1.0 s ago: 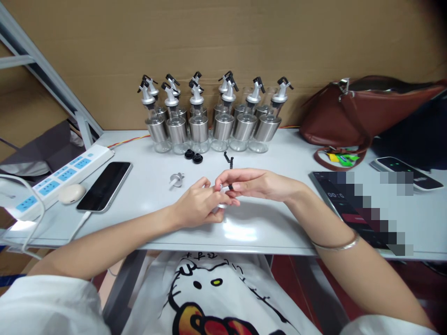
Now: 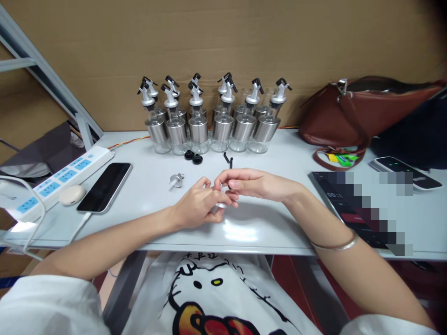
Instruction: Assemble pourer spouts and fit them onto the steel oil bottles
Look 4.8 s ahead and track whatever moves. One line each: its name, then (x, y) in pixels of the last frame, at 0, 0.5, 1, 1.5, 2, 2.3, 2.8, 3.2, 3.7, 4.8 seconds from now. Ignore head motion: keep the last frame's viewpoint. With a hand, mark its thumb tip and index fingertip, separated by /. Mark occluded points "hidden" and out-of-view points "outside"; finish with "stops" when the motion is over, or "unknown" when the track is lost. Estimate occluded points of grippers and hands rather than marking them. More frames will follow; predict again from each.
silver pourer spout body: (223, 195) (224, 180) (233, 166) (229, 165) (230, 163) (231, 163) (230, 163) (227, 161) (221, 162) (221, 169)
black ribbed stopper: (198, 158) (198, 158) (198, 158) (198, 158) (198, 158) (198, 158) (197, 161) (205, 158) (210, 162) (210, 170)
silver pourer spout body: (177, 181) (180, 179) (182, 178) (190, 168) (193, 169) (178, 165) stops
left hand: (217, 202)/(230, 204) (219, 199)/(218, 176) (194, 187)/(187, 164) (193, 172)/(194, 158) (201, 172)/(199, 160) (193, 161)/(198, 160) (190, 161)/(195, 159) (199, 159)/(195, 156) (207, 163)/(204, 157) (210, 173)/(212, 169)
right hand: (227, 185)/(217, 190) (227, 165)/(229, 173) (235, 146)/(240, 160) (231, 152)/(232, 159) (233, 150)/(232, 158) (232, 150)/(231, 159) (232, 150)/(231, 159) (228, 152)/(229, 157) (223, 166)/(229, 162) (222, 175)/(230, 169)

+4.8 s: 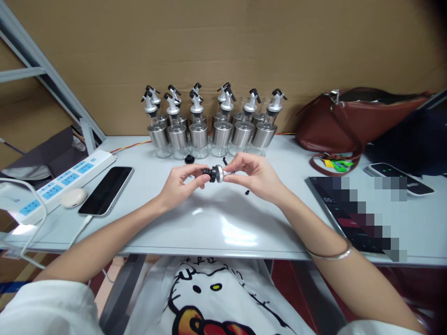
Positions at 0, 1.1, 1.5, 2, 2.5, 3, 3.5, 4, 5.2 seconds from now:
silver pourer spout body: (221, 173) (219, 179) (219, 174) (219, 174) (216, 173) (218, 176) (216, 181) (215, 183) (215, 173)
black ribbed stopper: (210, 174) (210, 178) (209, 176) (213, 175) (214, 178) (217, 181) (216, 186) (214, 187) (215, 181)
left hand: (210, 177)/(212, 173) (212, 183)/(212, 178) (214, 180)/(204, 175) (213, 176)/(207, 174) (216, 181)/(200, 179) (218, 184)/(202, 181) (213, 193)/(197, 187) (211, 194)/(192, 192) (218, 189)/(219, 171)
right hand: (221, 179)/(229, 174) (220, 184)/(226, 178) (216, 174)/(213, 172) (217, 177)/(211, 172) (216, 182)/(210, 177) (220, 185)/(213, 180) (219, 194)/(213, 187) (219, 196)/(215, 190) (216, 184)/(222, 180)

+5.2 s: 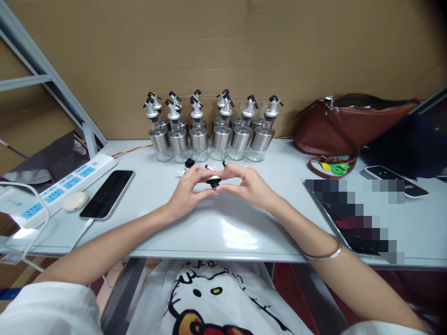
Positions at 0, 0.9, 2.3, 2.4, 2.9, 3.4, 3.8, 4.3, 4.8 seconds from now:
black spout lever: hidden (232, 176) (220, 170) (220, 170) (220, 168) (219, 170) (219, 169) stops
right hand: (216, 187)/(222, 183) (236, 180)/(237, 180) (225, 174)/(225, 178) (226, 174)/(225, 178) (227, 172)/(225, 176) (224, 177)/(225, 178) (223, 176)/(225, 178) (225, 172)/(227, 173) (224, 171)/(225, 173)

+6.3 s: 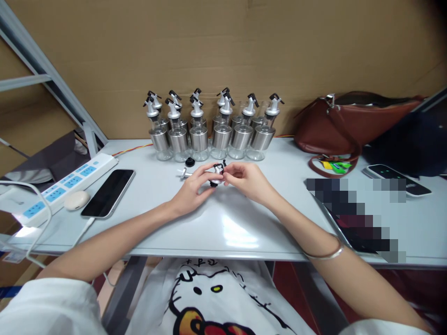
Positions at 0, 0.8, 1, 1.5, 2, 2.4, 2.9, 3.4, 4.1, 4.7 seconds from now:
silver pourer spout body: (216, 174) (211, 187) (211, 188) (211, 189) (212, 189) (211, 189) (209, 186) (211, 186) (211, 180) (214, 181)
black ribbed stopper: (214, 183) (208, 193) (209, 194) (210, 194) (210, 195) (210, 195) (208, 193) (210, 194) (211, 189) (216, 188)
black spout lever: (219, 167) (216, 175) (216, 176) (216, 178) (216, 179) (216, 178) (214, 176) (215, 176) (214, 173) (212, 173)
left hand: (214, 188)/(222, 180) (216, 183)/(212, 172) (217, 184)/(215, 174) (216, 184)/(216, 177) (217, 184)/(213, 179) (217, 184)/(213, 178) (214, 179)/(211, 174) (214, 178)/(210, 173) (213, 177)/(208, 169) (213, 177)/(204, 173)
right hand: (224, 176)/(222, 179) (222, 183)/(221, 186) (223, 185)/(222, 188) (223, 184)/(222, 188) (216, 187)/(225, 191) (216, 186)/(228, 190) (216, 184)/(219, 183) (208, 197)/(219, 184) (213, 187)/(219, 186) (212, 194)/(213, 182)

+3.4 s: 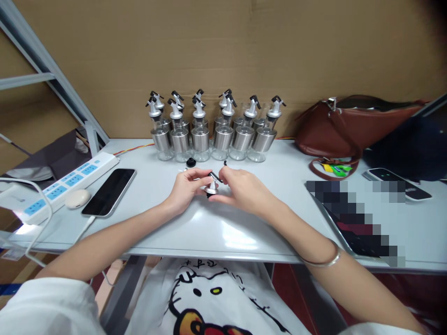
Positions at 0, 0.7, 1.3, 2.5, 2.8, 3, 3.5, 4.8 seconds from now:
silver pourer spout body: (212, 186) (212, 181) (215, 181) (248, 170) (249, 170) (251, 159) (279, 138) (240, 154)
black ribbed stopper: (210, 195) (212, 190) (217, 189) hidden hidden hidden (276, 151) (235, 166)
black spout lever: (216, 177) (215, 173) (213, 174) (247, 167) (248, 168) (245, 157) (288, 121) (251, 136)
small black spout cap: (211, 174) (208, 170) (209, 173) hidden hidden hidden (282, 120) (245, 131)
steel and glass oil bottle: (240, 122) (240, 122) (240, 122) (240, 122) (242, 115) (252, 90) hidden (225, 198)
left hand: (215, 179)/(211, 173) (214, 177)/(209, 169) (214, 178)/(205, 173) (237, 107)/(250, 104) (239, 101)/(247, 97) (247, 65)/(257, 60) unknown
right hand: (209, 197)/(220, 184) (214, 187)/(220, 186) (213, 194)/(214, 182) (232, 161)/(244, 174) (234, 161)/(243, 174) (243, 162)/(242, 153) (262, 149)/(287, 117) (234, 176)/(232, 151)

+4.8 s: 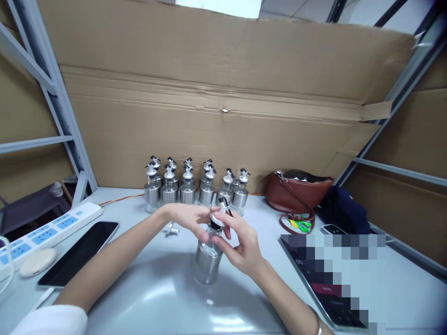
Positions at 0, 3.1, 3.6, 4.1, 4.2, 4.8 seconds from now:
silver pourer spout body: (219, 217) (224, 167) stops
black spout lever: (226, 204) (225, 161) stops
steel and glass oil bottle: (207, 258) (221, 183) stops
right hand: (215, 235)/(213, 215) (222, 166)/(221, 164) (221, 161)/(222, 161) (229, 159)/(225, 168) (216, 184)/(216, 195) (235, 259)/(229, 257)

